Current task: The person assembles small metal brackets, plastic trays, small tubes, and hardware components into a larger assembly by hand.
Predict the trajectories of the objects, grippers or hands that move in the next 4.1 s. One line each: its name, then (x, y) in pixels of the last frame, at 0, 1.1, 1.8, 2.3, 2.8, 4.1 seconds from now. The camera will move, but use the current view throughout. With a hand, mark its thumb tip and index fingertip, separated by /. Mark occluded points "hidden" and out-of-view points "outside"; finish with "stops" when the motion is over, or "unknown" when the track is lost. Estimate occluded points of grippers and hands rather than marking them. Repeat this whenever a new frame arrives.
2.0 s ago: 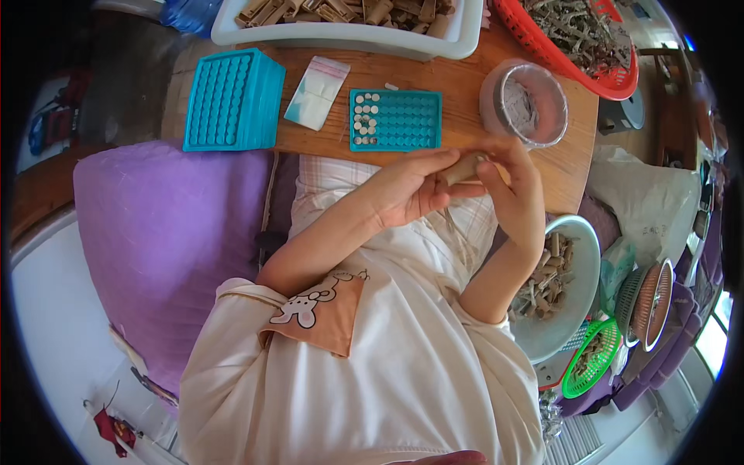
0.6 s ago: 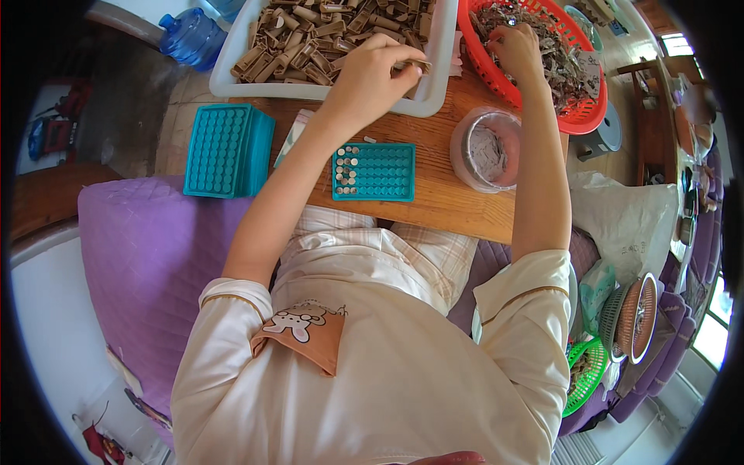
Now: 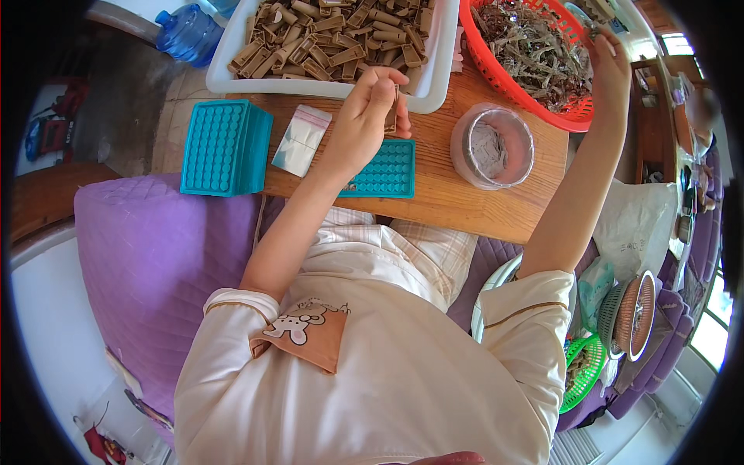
tan plastic half-shell housing: (392, 114) (385, 217) (381, 204) (356, 184) hidden (402, 188)
LED module with wire bundle: (593, 35) (427, 210) (449, 208) (460, 206) (463, 194) (412, 200)
LED module with wire bundle: hidden (405, 212) (403, 206) (379, 177) (312, 129) (319, 140)
left hand: (388, 77)/(409, 85) (422, 215)/(411, 192) (428, 223)/(416, 201) (405, 187)/(396, 168) (330, 128)/(313, 118) (412, 217)/(409, 168)
right hand: (602, 37)/(597, 30) (427, 222)/(433, 194) (484, 207)/(468, 190) (482, 204)/(461, 186) (489, 174)/(461, 174) (422, 205)/(426, 194)

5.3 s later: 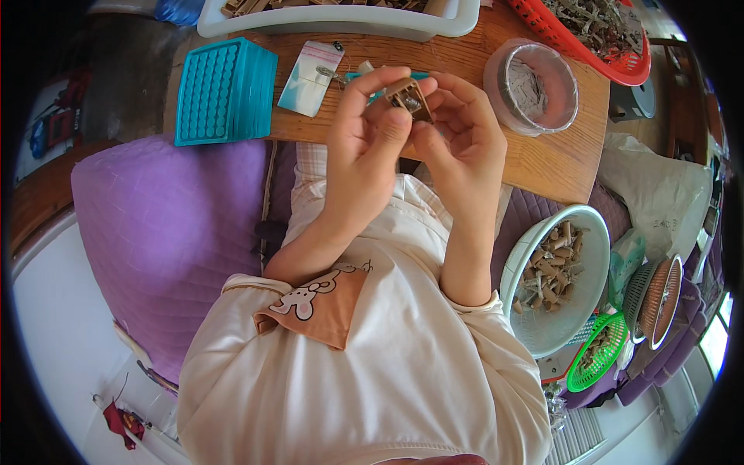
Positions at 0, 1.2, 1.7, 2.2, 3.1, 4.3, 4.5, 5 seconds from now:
tan plastic half-shell housing: (409, 100) (331, 115) (366, 124) (382, 133) (379, 139) (356, 136) (359, 137) (376, 137)
LED module with wire bundle: (409, 102) (328, 109) (365, 116) (381, 122) (381, 130) (359, 125) (361, 126) (378, 124)
teal button battery tray: (387, 91) (400, 108) (433, 119) (430, 110) (436, 127) (431, 122) (431, 121) (431, 108)
left hand: (401, 106)/(399, 71) (317, 108)/(327, 90) (356, 114)/(367, 96) (380, 128)/(388, 105) (378, 129)/(391, 118) (353, 121)/(370, 114) (356, 122)/(373, 113) (380, 133)/(389, 112)
right hand: (421, 125)/(432, 83) (402, 88)/(401, 75) (440, 97)/(439, 90) (407, 122)/(407, 115) (434, 94)/(429, 84) (434, 106)/(433, 99) (433, 107)/(432, 101) (390, 130)/(394, 122)

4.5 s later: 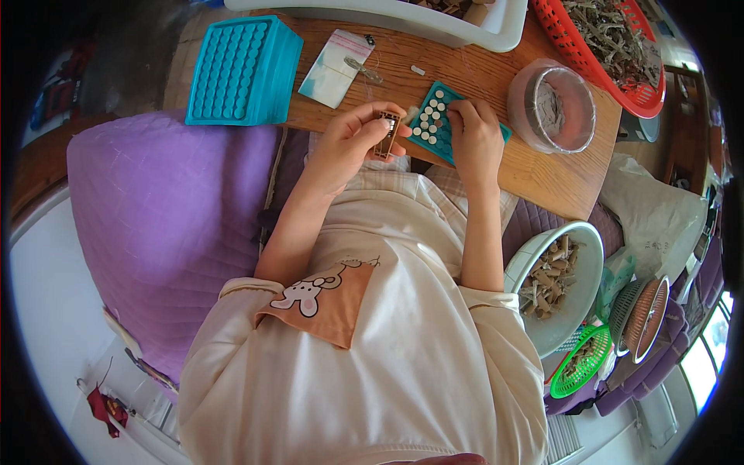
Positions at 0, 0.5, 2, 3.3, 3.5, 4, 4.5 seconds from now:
tan plastic half-shell housing: (385, 135) (405, 138) (399, 158) (389, 85) (411, 86) (440, 108) (426, 111)
LED module with wire bundle: (388, 124) (408, 125) (403, 143) (386, 74) (410, 79) (431, 60) hidden
teal button battery tray: (453, 127) (481, 130) stops
tan plastic half-shell cover: hidden hidden hidden (479, 9) (470, 83) (457, 111) (438, 111)
left hand: (385, 119)/(400, 112) (410, 134)/(419, 114) (406, 152)/(417, 142) (371, 74)/(386, 49) (399, 85)/(407, 50) (451, 127)/(451, 81) (451, 127)/(449, 99)
right hand: (456, 113)/(456, 107) (420, 133)/(425, 125) (408, 145)/(386, 120) (477, 23)/(484, 2) (460, 110)/(472, 79) (446, 135)/(462, 112) (415, 139)/(422, 113)

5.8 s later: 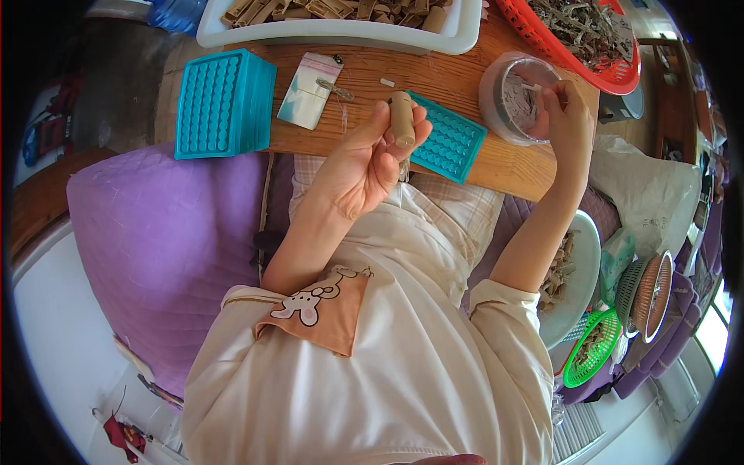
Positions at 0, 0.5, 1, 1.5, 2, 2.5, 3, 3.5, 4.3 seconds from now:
tan plastic half-shell housing: (400, 120) (417, 149) (422, 165) (425, 171) (426, 163) (432, 166) hidden hidden hidden
LED module with wire bundle: (403, 170) (412, 190) hidden hidden hidden hidden hidden hidden hidden
LED module with wire bundle: (334, 86) (334, 86) (334, 86) (334, 86) (334, 86) (334, 86) (337, 79) (339, 74) (392, 125)
tan plastic half-shell cover: (405, 120) (420, 149) (425, 165) (427, 171) (429, 163) (436, 166) hidden hidden hidden
small clear plastic tab: (531, 87) (459, 127) (443, 146) (443, 151) (443, 141) hidden hidden hidden hidden
left hand: (372, 100)/(412, 107) (396, 125)/(425, 123) (404, 136)/(435, 139) (411, 145)/(436, 144) (413, 135)/(437, 135) (429, 143)/(444, 140) (368, 67)/(352, 52) (342, 61)/(336, 57) (391, 134)/(390, 113)
right hand: (547, 91)/(550, 91) (473, 128)/(480, 122) (456, 157)/(463, 151) (452, 162)/(459, 154) (452, 145)/(456, 138) (455, 159)/(456, 145) (595, 255)/(606, 238) (350, 1)/(366, 0) (422, 88)/(424, 79)

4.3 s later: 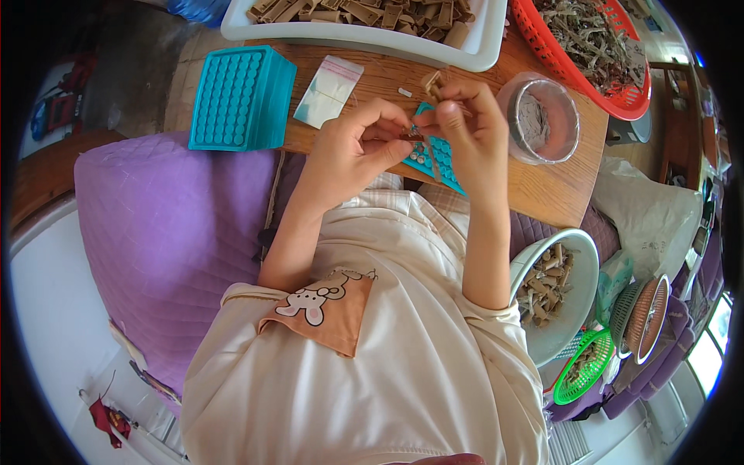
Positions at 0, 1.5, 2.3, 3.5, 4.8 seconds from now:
LED module with wire bundle: (413, 135) (431, 132) (428, 138) (413, 133) (396, 133)
tan plastic half-shell housing: (435, 87) (430, 125) (394, 116) (405, 123) (396, 143)
left hand: (407, 144)/(407, 122) (418, 131)/(405, 92) (405, 123)/(413, 105) (412, 138)/(411, 107) (399, 137)/(403, 117)
right hand: (441, 101)/(443, 93) (432, 140)/(439, 130) (422, 140)/(434, 125) (420, 140)/(429, 114) (415, 140)/(416, 130)

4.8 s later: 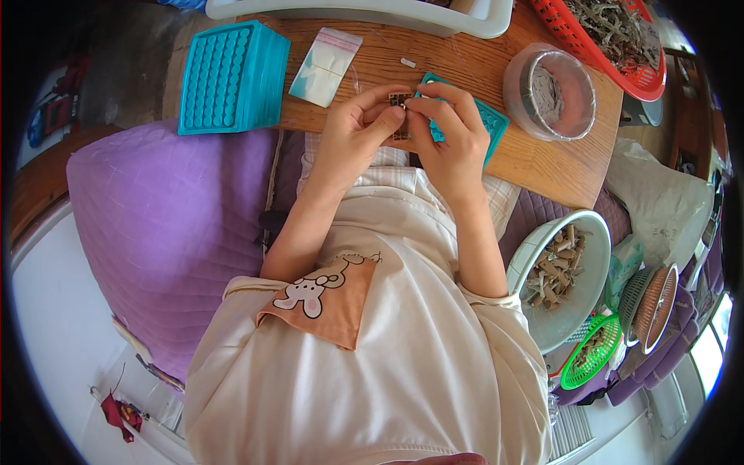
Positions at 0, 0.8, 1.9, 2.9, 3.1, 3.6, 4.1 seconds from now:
LED module with wire bundle: (399, 105) (394, 111) (397, 113) (421, 151) (393, 139) (392, 114) (401, 78)
tan plastic half-shell housing: (400, 116) (393, 121) (396, 122) (418, 155) (391, 148) (391, 124) (405, 87)
left hand: (403, 110)/(407, 89) (394, 110)/(403, 97) (394, 109)/(406, 99) (416, 161)/(423, 144) (393, 142)/(409, 126) (386, 110)/(398, 92) (387, 82)/(392, 49)
right hand: (421, 113)/(421, 102) (447, 89)/(447, 80) (436, 96)/(434, 87) (426, 158)/(421, 114) (407, 90)/(403, 46) outside (462, 92)/(471, 58)

